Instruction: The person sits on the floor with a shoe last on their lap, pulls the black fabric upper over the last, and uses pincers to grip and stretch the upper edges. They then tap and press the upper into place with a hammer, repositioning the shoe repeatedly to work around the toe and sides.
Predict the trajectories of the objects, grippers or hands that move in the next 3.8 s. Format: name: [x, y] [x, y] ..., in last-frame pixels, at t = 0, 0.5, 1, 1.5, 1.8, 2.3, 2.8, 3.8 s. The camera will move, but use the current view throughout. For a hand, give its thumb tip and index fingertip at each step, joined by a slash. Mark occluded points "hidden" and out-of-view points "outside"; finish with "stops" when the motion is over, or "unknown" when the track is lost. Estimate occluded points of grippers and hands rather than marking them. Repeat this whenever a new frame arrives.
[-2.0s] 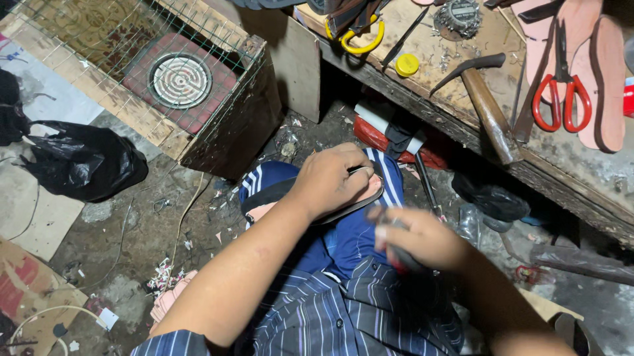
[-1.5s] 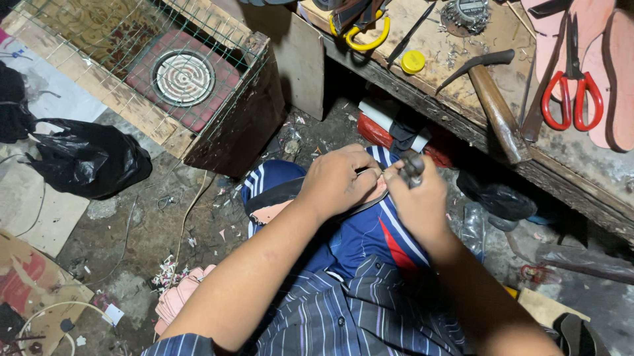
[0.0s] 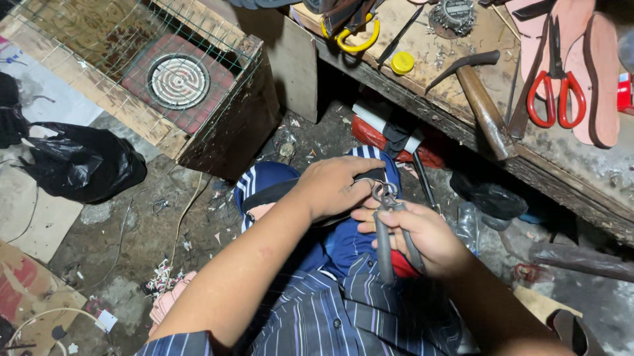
shoe last with black upper and pink insole: [312, 201] [321, 206] [336, 221] [352, 226] [356, 228] [348, 234] [342, 237] [354, 239]
metal pincers: [392, 225] [408, 226] [384, 258] [406, 252] stops
thin metal awl: [513, 89] [513, 89] [513, 89] [513, 89] [513, 89] [513, 89] [508, 80] [425, 187]
left hand: [369, 184]/[381, 162] [370, 198]/[374, 165] [346, 160]/[359, 139] [366, 162]/[371, 149] [371, 159]/[371, 164] [372, 197]/[386, 158] [365, 206]/[371, 174] [380, 212]/[376, 170]
right hand: [389, 215]/[370, 205] [412, 237]/[410, 241] [386, 273]/[384, 254] [389, 163]/[379, 143] [390, 161]/[388, 152] [412, 156]/[406, 150] [497, 102]/[511, 100] [450, 212]/[439, 196]

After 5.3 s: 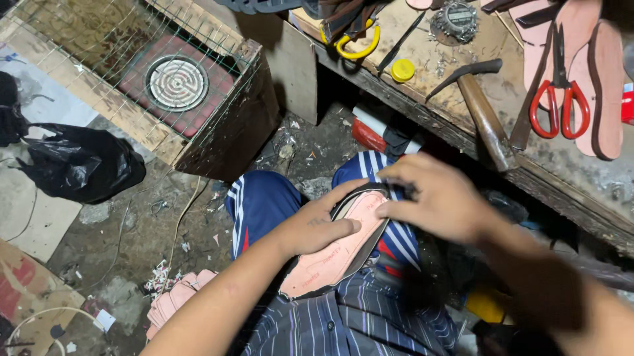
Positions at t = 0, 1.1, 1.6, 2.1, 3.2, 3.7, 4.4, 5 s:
shoe last with black upper and pink insole: [335, 244] [340, 241] [338, 243] [343, 245] [335, 215] [309, 185] [312, 189] [311, 193]
metal pincers: [394, 269] [394, 269] [394, 269] [394, 269] [394, 269] [380, 258] [317, 226] [307, 234]
thin metal awl: [398, 186] [381, 185] [381, 184] [553, 79] [591, 134] [591, 134] hidden hidden
left hand: [358, 228]/[367, 183] [357, 181]/[358, 181] [367, 194]/[360, 183] [375, 184]/[371, 184] [339, 208]/[320, 159] [277, 221]/[279, 190] [286, 227]/[290, 200] [278, 228]/[280, 199]
right hand: [383, 206]/[382, 176] [400, 203]/[395, 187] [391, 191]/[389, 185] [573, 88]/[564, 74] [379, 230]/[384, 213] [371, 266]/[376, 252] [325, 239]/[333, 228] [322, 255]/[329, 238]

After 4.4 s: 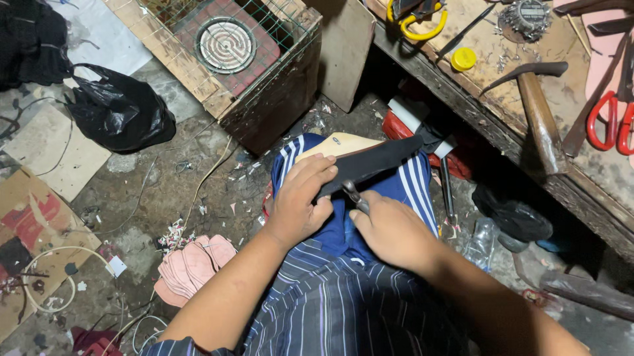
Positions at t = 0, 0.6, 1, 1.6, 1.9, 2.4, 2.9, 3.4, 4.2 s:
shoe last with black upper and pink insole: [355, 163] [352, 168] [354, 167] [359, 162] [364, 163] [362, 172] [371, 167] [366, 173] [379, 167]
metal pincers: [358, 199] [343, 207] [334, 202] [360, 196] [364, 194] [363, 200] [380, 217] [384, 196] [392, 222]
left hand: [322, 197]/[332, 171] [312, 197]/[320, 169] [320, 191]/[322, 158] [329, 182]/[331, 151] [334, 190]/[335, 155] [329, 192]/[336, 160] [348, 180]/[356, 149] [343, 187]/[347, 155] [365, 179]/[365, 146]
right hand: [356, 217]/[363, 209] [348, 233]/[356, 218] [342, 224]/[349, 212] [356, 214]/[355, 192] [368, 215]/[371, 185] [368, 227]/[378, 210] [370, 219]/[362, 209] [377, 203]/[388, 183] [381, 217]/[368, 208]

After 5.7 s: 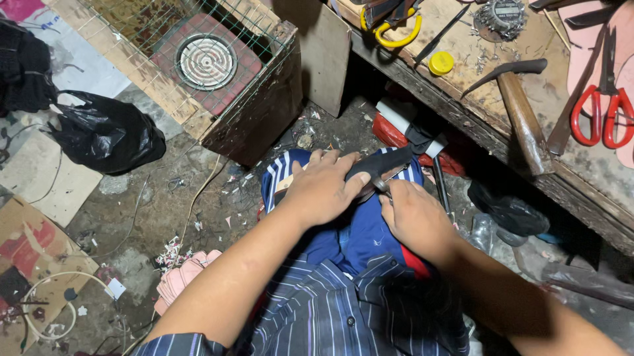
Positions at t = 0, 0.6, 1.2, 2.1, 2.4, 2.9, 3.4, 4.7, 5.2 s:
shoe last with black upper and pink insole: [357, 175] [361, 173] [362, 178] [363, 176] [349, 204] [351, 201] [343, 213] [359, 170] [326, 197]
metal pincers: [382, 188] [385, 189] [402, 231] [408, 261] [408, 261] [408, 261] [408, 261] [408, 261] [402, 255]
wooden-handled hammer: [520, 111] [520, 111] [520, 111] [518, 106] [524, 147] [416, 194] [385, 218] [531, 112] [532, 116]
left hand: [363, 179]/[353, 155] [368, 185]/[354, 162] [366, 197]/[364, 159] [380, 190]/[364, 166] [356, 212]/[357, 168] [358, 210]/[360, 163] [336, 238]/[337, 196] [354, 156]/[342, 120] [286, 217]/[279, 184]
right hand: [380, 199]/[388, 186] [385, 203]/[390, 191] [384, 213]/[384, 214] [509, 136]/[545, 120] [494, 194]/[498, 173] [416, 222]/[424, 205] [388, 241]/[397, 223] [509, 162]/[525, 153] [394, 273]/[396, 242]

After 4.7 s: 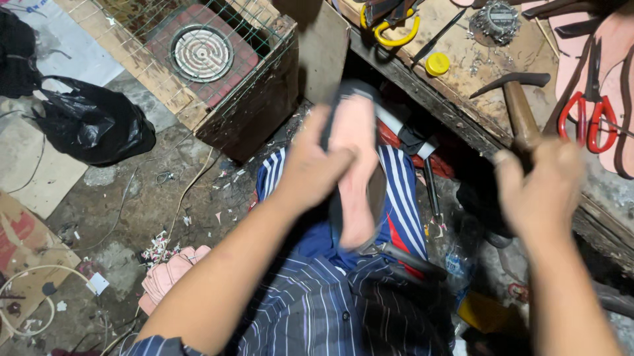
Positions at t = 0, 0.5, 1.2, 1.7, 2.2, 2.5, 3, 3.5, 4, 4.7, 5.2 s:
shoe last with black upper and pink insole: [355, 166] [321, 193] [337, 194] [353, 176] [354, 174] [356, 175] [356, 169] [328, 174] [327, 171] [333, 170] [333, 172]
metal pincers: [404, 259] [395, 257] [390, 214] [380, 191] [376, 190] [383, 192] [367, 188] [359, 222] [333, 226] [324, 210] [332, 209]
left hand: [350, 152]/[339, 116] [280, 211]/[274, 178] [356, 208]/[362, 174] [358, 188]/[352, 159] [362, 175]/[352, 158] [362, 175]/[349, 157] [356, 181]/[343, 165] [309, 209]/[297, 164] [311, 227]/[310, 180] [308, 199]/[309, 169] [310, 203]/[315, 170]
right hand: [499, 164]/[514, 156] [386, 269]/[388, 240] [392, 230]/[399, 206] [382, 206]/[390, 199] [388, 209]/[390, 195] [382, 212]/[390, 192] [368, 205]/[380, 197] [347, 236]/[341, 216] [346, 245]/[339, 219] [348, 221]/[344, 214] [353, 218]/[355, 216]

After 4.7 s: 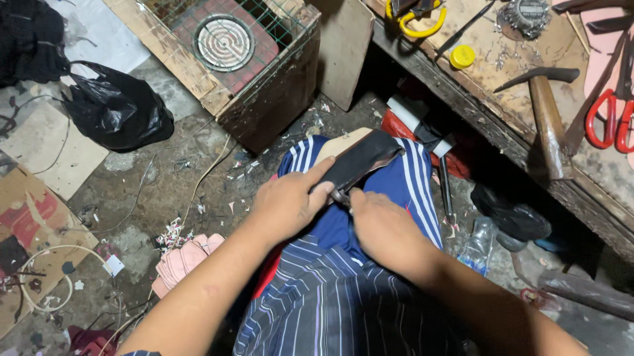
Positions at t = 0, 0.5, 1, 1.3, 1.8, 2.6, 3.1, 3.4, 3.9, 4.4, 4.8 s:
shoe last with black upper and pink insole: [352, 161] [352, 163] [355, 160] [355, 156] [361, 161] [363, 166] [362, 165] [364, 160] [364, 158] [367, 156] [373, 156]
metal pincers: [343, 199] [349, 199] [357, 196] [355, 191] [361, 197] [357, 202] [363, 196] [367, 187] [370, 183] [372, 194] [410, 253]
left hand: [327, 188]/[328, 159] [328, 192]/[334, 160] [337, 194]/[349, 167] [344, 183]/[351, 155] [341, 194]/[355, 163] [344, 194]/[355, 164] [346, 192]/[354, 162] [352, 184]/[355, 151] [355, 180]/[350, 146] [365, 168]/[346, 145] [373, 171]/[344, 156]
right hand: [364, 213]/[360, 206] [369, 210]/[371, 208] [374, 208]/[380, 206] [378, 200]/[378, 196] [387, 208]/[381, 177] [375, 218]/[378, 213] [383, 209]/[386, 206] [389, 199]/[390, 193] [391, 196]/[392, 188] [395, 205]/[396, 199] [464, 181]/[495, 158]

